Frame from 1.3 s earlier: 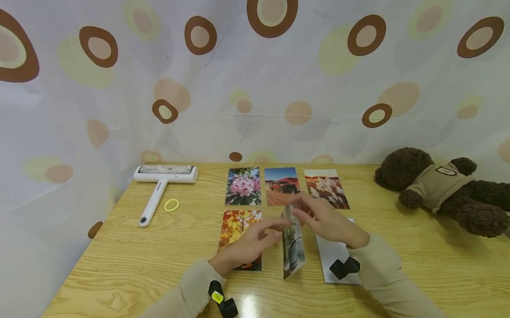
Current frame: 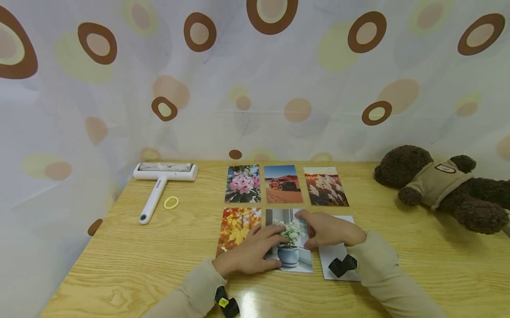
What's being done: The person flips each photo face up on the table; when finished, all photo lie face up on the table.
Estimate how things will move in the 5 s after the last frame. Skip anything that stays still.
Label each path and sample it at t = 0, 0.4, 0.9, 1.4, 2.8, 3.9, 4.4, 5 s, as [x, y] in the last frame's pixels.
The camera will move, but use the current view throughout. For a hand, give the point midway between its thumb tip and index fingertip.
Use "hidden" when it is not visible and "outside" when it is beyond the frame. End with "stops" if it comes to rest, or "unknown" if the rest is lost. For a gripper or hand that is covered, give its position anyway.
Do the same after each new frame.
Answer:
photo of red flowers with a white back: [338, 249] [338, 249] [338, 249] [338, 249] [345, 252] [340, 236] [341, 240] [349, 243]
left hand: [290, 248] [290, 246] [295, 241] [319, 247] [335, 261] [336, 222] [342, 225] [354, 241]
right hand: [302, 228] [303, 227] [315, 218] [330, 218] [342, 230] [338, 207] [339, 205] [354, 211]

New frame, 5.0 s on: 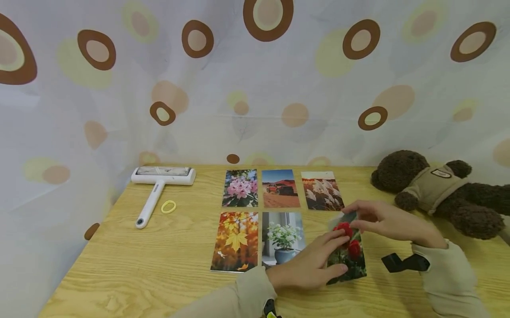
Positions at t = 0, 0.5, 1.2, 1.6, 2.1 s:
left hand: [350, 245] [347, 255] [337, 253] unknown
right hand: [350, 215] [351, 226] [345, 227] [344, 230] [345, 224]

